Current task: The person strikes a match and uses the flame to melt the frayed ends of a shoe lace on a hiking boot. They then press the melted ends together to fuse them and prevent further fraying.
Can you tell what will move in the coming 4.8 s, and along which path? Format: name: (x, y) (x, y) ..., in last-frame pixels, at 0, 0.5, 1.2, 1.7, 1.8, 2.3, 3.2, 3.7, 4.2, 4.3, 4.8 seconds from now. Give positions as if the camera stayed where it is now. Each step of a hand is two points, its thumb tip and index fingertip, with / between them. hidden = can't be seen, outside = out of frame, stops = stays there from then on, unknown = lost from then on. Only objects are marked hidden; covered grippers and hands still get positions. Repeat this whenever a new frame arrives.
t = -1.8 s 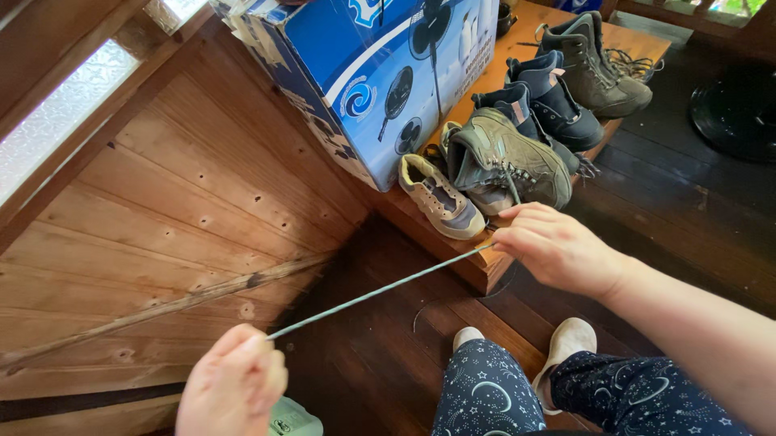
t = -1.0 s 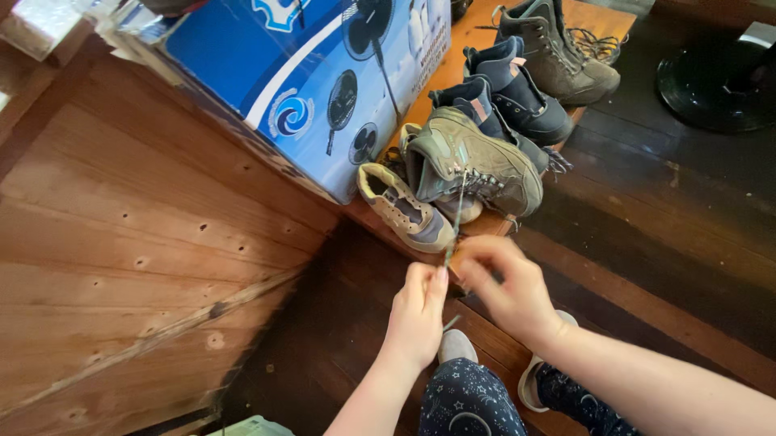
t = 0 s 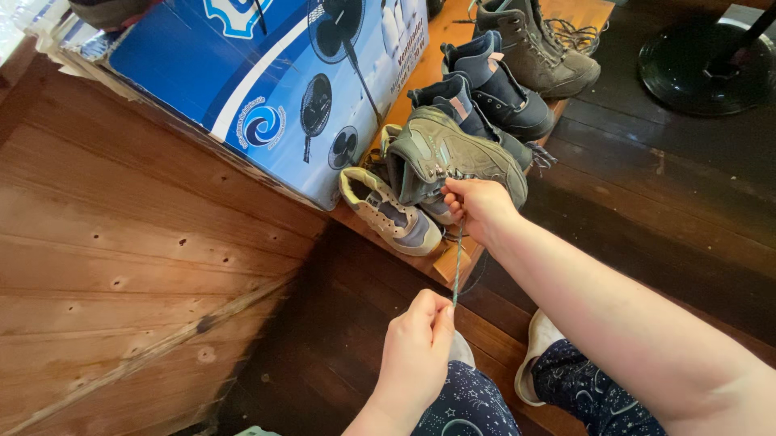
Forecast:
olive green hiking boot with teal accents: (455, 157) (455, 157) (458, 149) (467, 152) (467, 153) (474, 136) hidden hidden hidden hidden hidden
left hand: (450, 309)/(448, 314) (446, 275)/(448, 283) (443, 186)/(423, 179) (442, 186)/(414, 173) (443, 189)/(417, 184) (449, 148)/(427, 138) unknown
right hand: (451, 180)/(448, 189) (453, 172)/(445, 181) (456, 189)/(463, 184) (456, 191)/(466, 187) (456, 193)/(466, 191) (474, 171)/(479, 172) unknown

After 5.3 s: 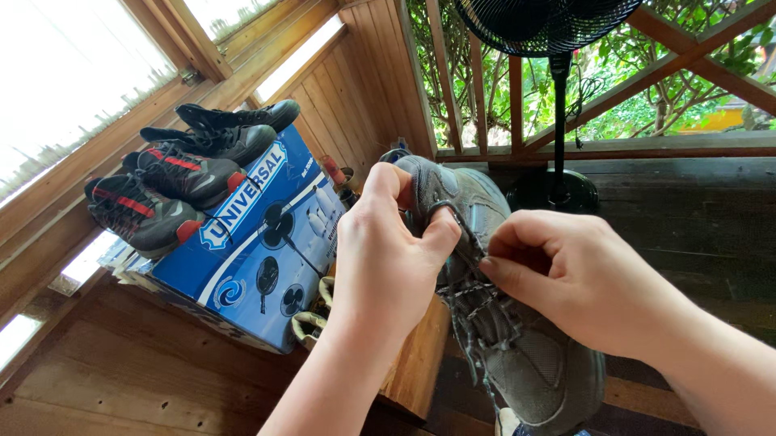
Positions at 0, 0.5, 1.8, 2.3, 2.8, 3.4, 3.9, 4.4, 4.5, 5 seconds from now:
olive green hiking boot with teal accents: (491, 285) (486, 279) (469, 260) (450, 248) (434, 242) (430, 244) (428, 245) (432, 257) (436, 261) (445, 282)
left hand: (450, 209)/(420, 199) (434, 214)/(435, 212) (409, 186)/(405, 200) (393, 180)/(389, 196) (374, 179)/(370, 194) (360, 181)/(360, 196) (360, 184)/(366, 199) (384, 189)/(384, 204) (395, 197)/(387, 213) (388, 213)/(384, 204)
right hand: (488, 271)/(492, 267) (478, 257)/(493, 244) (461, 250)/(479, 234) (441, 246)/(458, 221) (461, 229)/(469, 204) (480, 236)/(495, 211) (431, 256)/(451, 249) (431, 246)/(438, 230) (426, 244)/(435, 231) (437, 244)/(448, 240)

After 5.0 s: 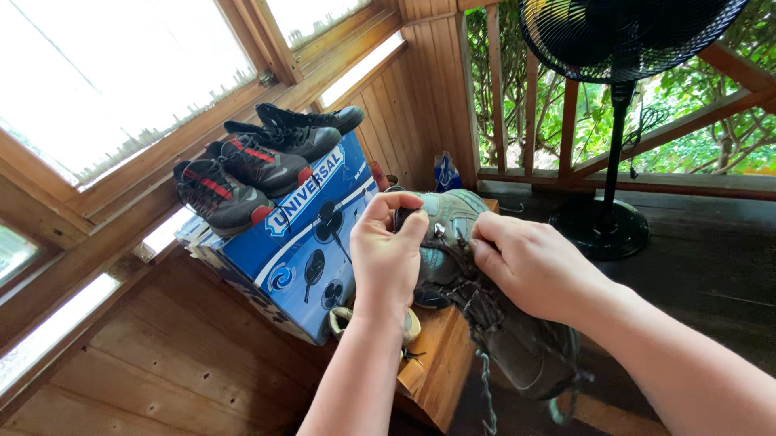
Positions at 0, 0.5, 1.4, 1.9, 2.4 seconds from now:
olive green hiking boot with teal accents: (479, 285) (478, 288) (476, 263) (473, 261) (471, 244)
left hand: (424, 213)/(421, 204) (413, 212)/(416, 208) (419, 208)/(420, 205) (416, 208)/(417, 205) (379, 182)/(381, 182)
right hand: (473, 246)/(483, 243) (477, 255)/(479, 251) (480, 243)/(476, 228) (477, 245)/(475, 231) (524, 201)/(519, 192)

